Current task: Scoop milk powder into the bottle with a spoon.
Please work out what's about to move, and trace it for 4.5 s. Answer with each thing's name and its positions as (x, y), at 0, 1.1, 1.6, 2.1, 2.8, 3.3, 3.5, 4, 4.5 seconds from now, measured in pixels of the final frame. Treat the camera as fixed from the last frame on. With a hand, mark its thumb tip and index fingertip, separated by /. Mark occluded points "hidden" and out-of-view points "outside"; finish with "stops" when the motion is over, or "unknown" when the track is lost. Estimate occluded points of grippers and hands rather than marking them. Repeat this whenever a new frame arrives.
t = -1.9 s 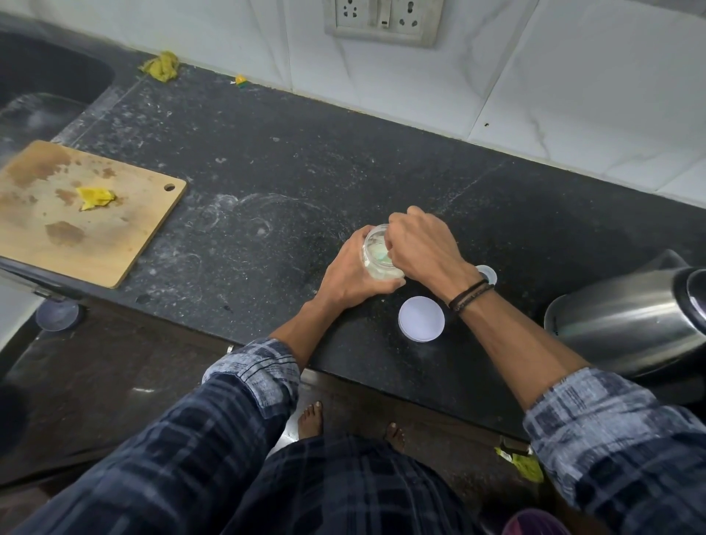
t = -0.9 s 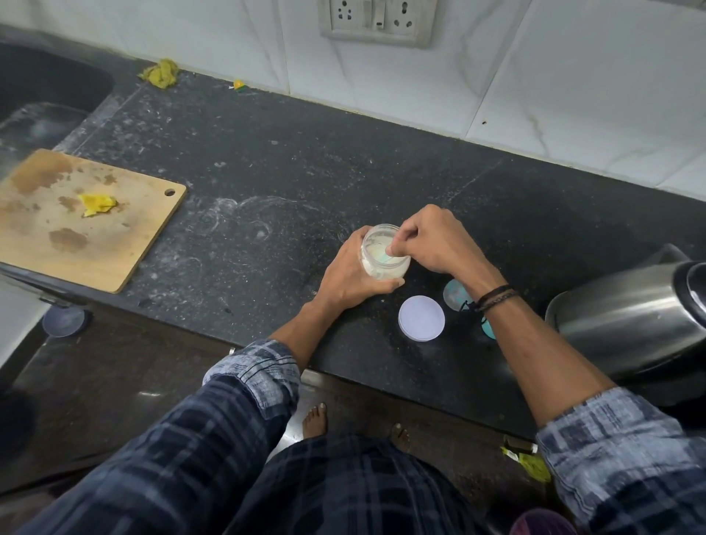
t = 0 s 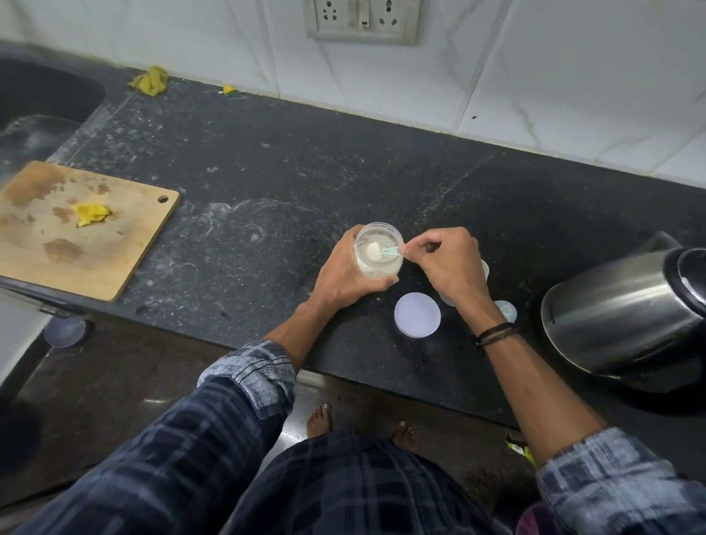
mint green measuring spoon: (385, 252) (386, 250) (391, 244) (442, 236) (499, 265) (490, 267) (487, 270) (480, 272) (481, 272)
left hand: (397, 280)/(376, 233) (397, 279)/(378, 233) (399, 283)/(380, 233) (408, 263)/(378, 208) (483, 299)/(459, 238) (479, 292)/(465, 259) stops
right hand: (401, 248)/(405, 250) (407, 249)/(407, 252) (413, 245)/(415, 251) (468, 248)/(468, 254) (529, 279)/(530, 279) (519, 278)/(519, 278) (514, 280)/(514, 281) (509, 287)/(508, 289) (508, 289)/(509, 290)

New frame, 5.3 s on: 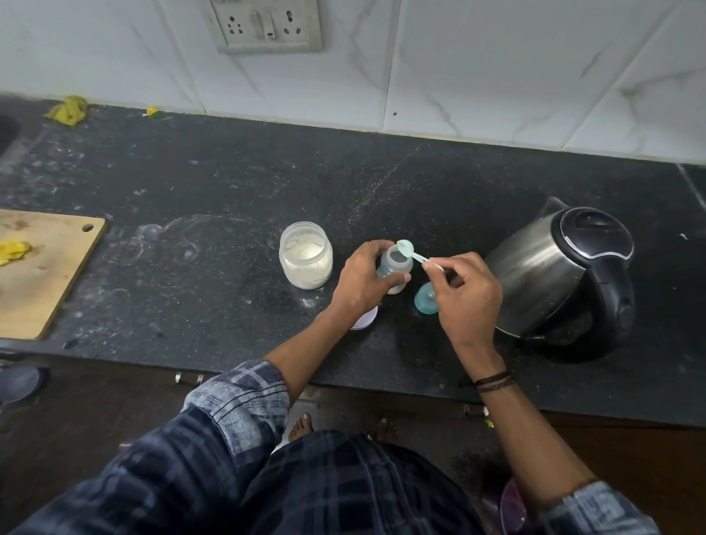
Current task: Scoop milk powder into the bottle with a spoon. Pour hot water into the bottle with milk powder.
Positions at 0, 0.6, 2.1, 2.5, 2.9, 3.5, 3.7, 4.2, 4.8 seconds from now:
mint green measuring spoon: (413, 253) (395, 220) (315, 244) stops
clear baby bottle: (395, 268) (393, 269) (393, 269) (395, 265) (395, 267) (401, 263) (408, 254) (418, 245) (416, 243)
steel electric kettle: (555, 274) (555, 274) (555, 274) (555, 274) (549, 272) (547, 271) (546, 271) (549, 270) (528, 267)
left hand: (406, 279)/(390, 249) (339, 249)/(330, 223) (403, 281)/(386, 239) (415, 285)/(384, 245) (402, 281)/(389, 249) (410, 276)/(398, 245) (417, 267)/(403, 235) (429, 259)/(411, 225) (428, 259)/(415, 223)
right hand: (431, 263)/(431, 263) (417, 236)/(418, 233) (510, 266)/(510, 265) (579, 283)/(584, 274) (593, 279)/(630, 275) (583, 279)/(623, 284) (581, 280)/(615, 285) (593, 275)/(629, 276) (580, 262)/(600, 238)

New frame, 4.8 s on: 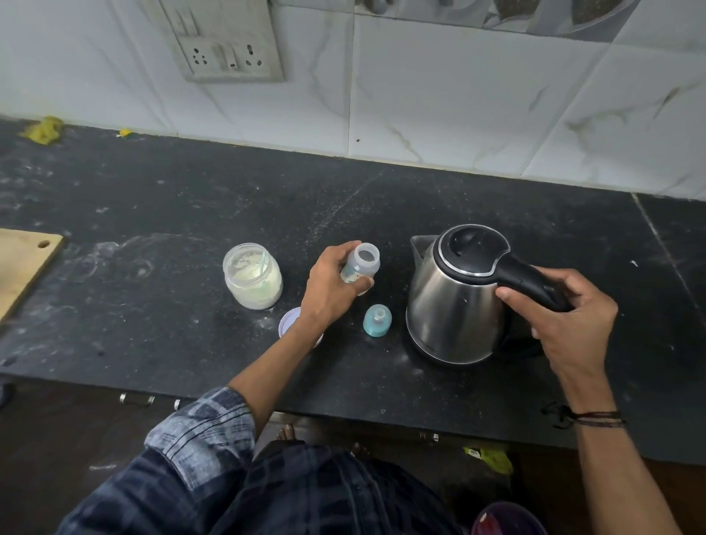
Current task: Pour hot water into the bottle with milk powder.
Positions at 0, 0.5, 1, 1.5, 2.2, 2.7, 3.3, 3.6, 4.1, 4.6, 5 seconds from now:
clear baby bottle: (361, 267) (358, 263) (360, 261) (356, 258) (350, 259) (348, 259) (347, 260) stops
steel electric kettle: (466, 293) (449, 282) (441, 275) (433, 270) (427, 268) (424, 267) stops
left hand: (372, 282)/(361, 247) (366, 279)/(359, 242) (367, 280)/(360, 241) (363, 277)/(354, 239) (358, 278)/(348, 239) (356, 279)/(345, 239) (355, 280)/(344, 241) (354, 279)/(343, 241) (352, 281)/(340, 244) stops
right hand: (501, 291)/(522, 267) (485, 272)/(501, 242) (471, 261)/(483, 231) (458, 251)/(469, 227) (445, 246)/(457, 221) (441, 244)/(453, 219) (438, 245)/(450, 217) stops

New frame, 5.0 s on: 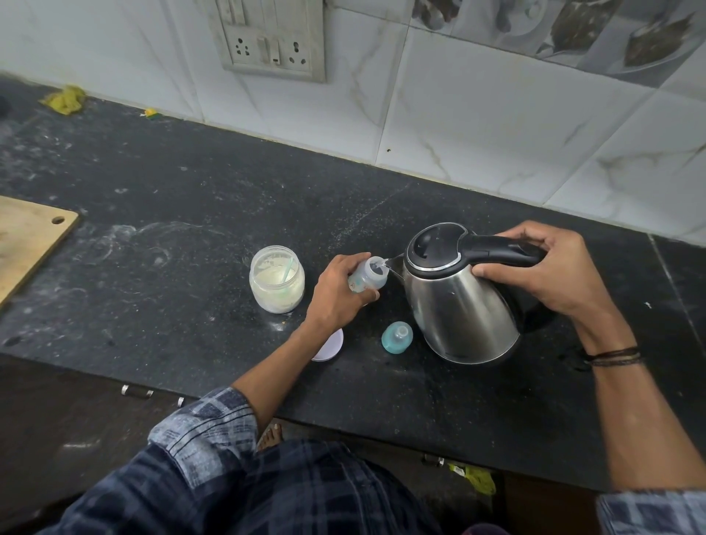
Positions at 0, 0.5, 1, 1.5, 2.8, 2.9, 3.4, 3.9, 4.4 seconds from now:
right hand: (477, 273)/(490, 246) (476, 272)/(488, 246) (474, 272)/(486, 247) (473, 273)/(483, 246) (471, 273)/(484, 247) (472, 273)/(484, 248) (473, 273)/(485, 246) (475, 274)/(486, 247) (490, 281)/(501, 253)

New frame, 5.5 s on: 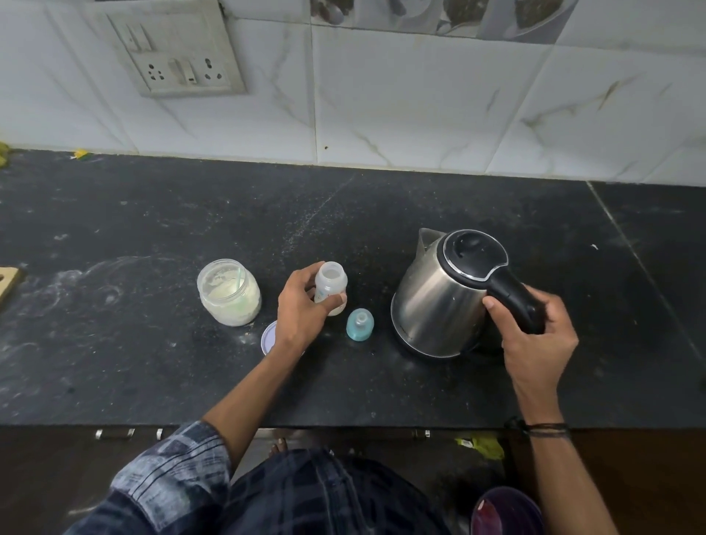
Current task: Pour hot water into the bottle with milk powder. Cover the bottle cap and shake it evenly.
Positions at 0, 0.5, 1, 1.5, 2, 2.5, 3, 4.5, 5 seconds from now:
teal bottle cap with clear cover: (360, 324) (360, 324) (360, 324) (360, 324) (373, 309) (341, 277) stops
right hand: (489, 300)/(518, 284) (479, 297)/(510, 293) (476, 300)/(521, 298) (360, 341)/(366, 311) (362, 319)/(372, 288) (332, 292)/(335, 254) (327, 291)/(329, 253) (324, 294)/(333, 250) (331, 291)/(332, 255)

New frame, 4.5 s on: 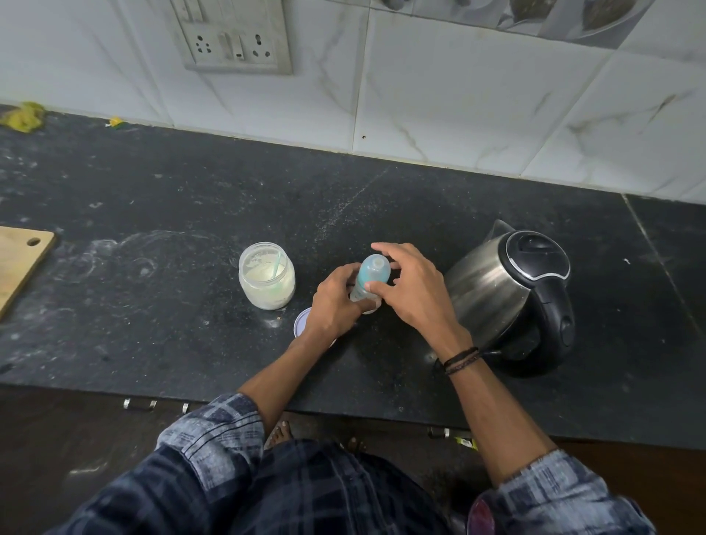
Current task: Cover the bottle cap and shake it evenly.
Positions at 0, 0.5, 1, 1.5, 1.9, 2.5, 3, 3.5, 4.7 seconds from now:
right hand: (365, 286)/(376, 243) (372, 284)/(375, 247) (368, 279)/(378, 246) (368, 276)/(378, 249) (354, 278)/(378, 245) (351, 284)/(377, 251) (368, 289)/(378, 256) (363, 296)/(378, 246) (365, 300)/(378, 247)

